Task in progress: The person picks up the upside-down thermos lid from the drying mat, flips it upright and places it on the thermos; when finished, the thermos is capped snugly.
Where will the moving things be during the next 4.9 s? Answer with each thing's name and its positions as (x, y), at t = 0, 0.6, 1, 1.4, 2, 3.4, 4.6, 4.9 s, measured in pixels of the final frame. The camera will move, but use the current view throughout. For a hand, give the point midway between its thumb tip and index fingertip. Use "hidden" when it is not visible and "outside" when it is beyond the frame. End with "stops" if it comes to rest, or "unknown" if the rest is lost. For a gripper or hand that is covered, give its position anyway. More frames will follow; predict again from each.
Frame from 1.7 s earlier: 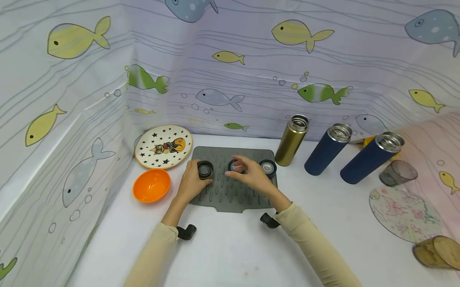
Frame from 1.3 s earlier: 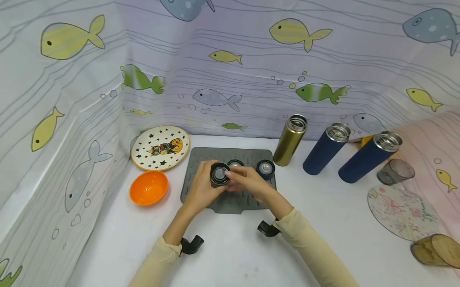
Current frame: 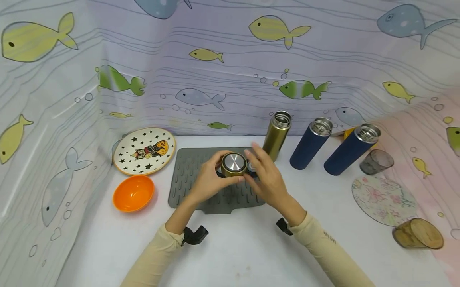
gold thermos lid: (234, 165) (264, 132) (280, 137) (297, 143) stops
gold thermos: (276, 136) (276, 139) (284, 161) (284, 167) stops
left hand: (234, 165) (264, 133) (279, 135) (295, 143) stops
right hand: (244, 160) (275, 127) (281, 147) (284, 156) stops

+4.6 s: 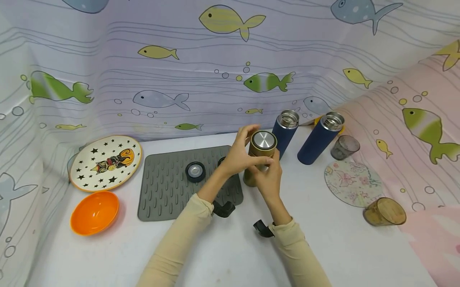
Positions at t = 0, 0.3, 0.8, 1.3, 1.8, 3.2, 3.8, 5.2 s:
gold thermos lid: (263, 143) (263, 143) (263, 144) (263, 144) (263, 144) (263, 145) (253, 112) (253, 111)
blue lid with dark top: (195, 171) (195, 171) (195, 171) (195, 171) (195, 171) (195, 171) (195, 171) (212, 187)
gold thermos: (255, 167) (255, 166) (256, 167) (256, 166) (256, 167) (255, 167) (248, 136) (246, 134)
left hand: (260, 141) (261, 141) (262, 138) (262, 138) (263, 141) (266, 144) (196, 153) (211, 186)
right hand: (253, 154) (253, 154) (253, 155) (253, 155) (253, 155) (253, 155) (245, 123) (212, 186)

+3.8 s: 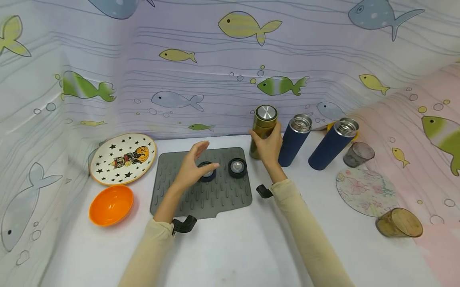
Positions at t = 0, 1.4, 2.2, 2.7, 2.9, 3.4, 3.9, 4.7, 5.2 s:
blue lid with dark top: (207, 171) (222, 186) (230, 176) (228, 177) (232, 172) (255, 150) (272, 145) (283, 153) (282, 154)
blue thermos: (294, 141) (294, 141) (294, 141) (294, 141) (294, 141) (292, 142) (280, 167) (274, 176) (273, 176)
left hand: (209, 153) (222, 186) (220, 178) (231, 177) (233, 173) (257, 150) (274, 144) (284, 151) (281, 150)
right hand: (258, 125) (224, 185) (234, 179) (233, 182) (241, 173) (293, 132) (280, 152) (274, 164) (272, 163)

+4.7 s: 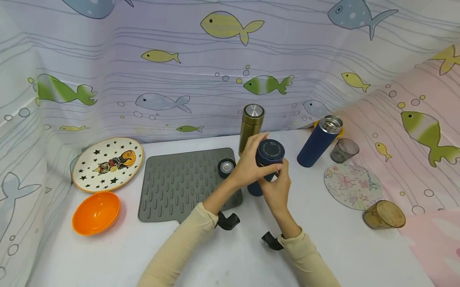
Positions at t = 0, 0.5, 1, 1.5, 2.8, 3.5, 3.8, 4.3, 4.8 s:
blue lid with dark top: (270, 152) (269, 153) (269, 153) (270, 153) (267, 153) (267, 153) (265, 151) (283, 115) (284, 114)
blue thermos: (262, 175) (261, 176) (261, 176) (261, 175) (260, 174) (259, 174) (257, 173) (275, 136) (276, 135)
left hand: (271, 150) (268, 149) (270, 150) (269, 149) (270, 150) (271, 154) (267, 153) (223, 160) (227, 167)
right hand: (262, 164) (260, 163) (259, 165) (259, 164) (257, 165) (256, 165) (256, 164) (273, 127) (278, 136)

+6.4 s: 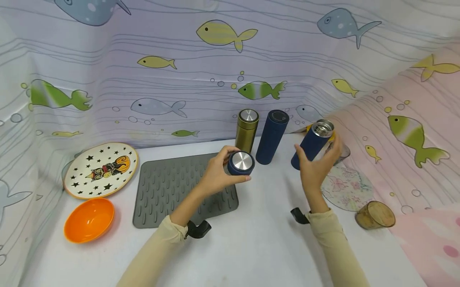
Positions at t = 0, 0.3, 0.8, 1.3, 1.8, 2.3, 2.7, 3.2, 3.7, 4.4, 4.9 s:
blue lid with silver top: (241, 163) (249, 155) (261, 153) (273, 158) stops
blue thermos: (312, 145) (310, 145) (267, 176) (264, 181) (263, 181) (262, 182) (266, 185) (261, 182) stops
left hand: (241, 165) (248, 156) (262, 154) (273, 158) (270, 159) (271, 155) (273, 160) stops
right hand: (310, 139) (311, 135) (263, 166) (260, 170) (259, 171) (259, 173) (261, 174) (258, 172) stops

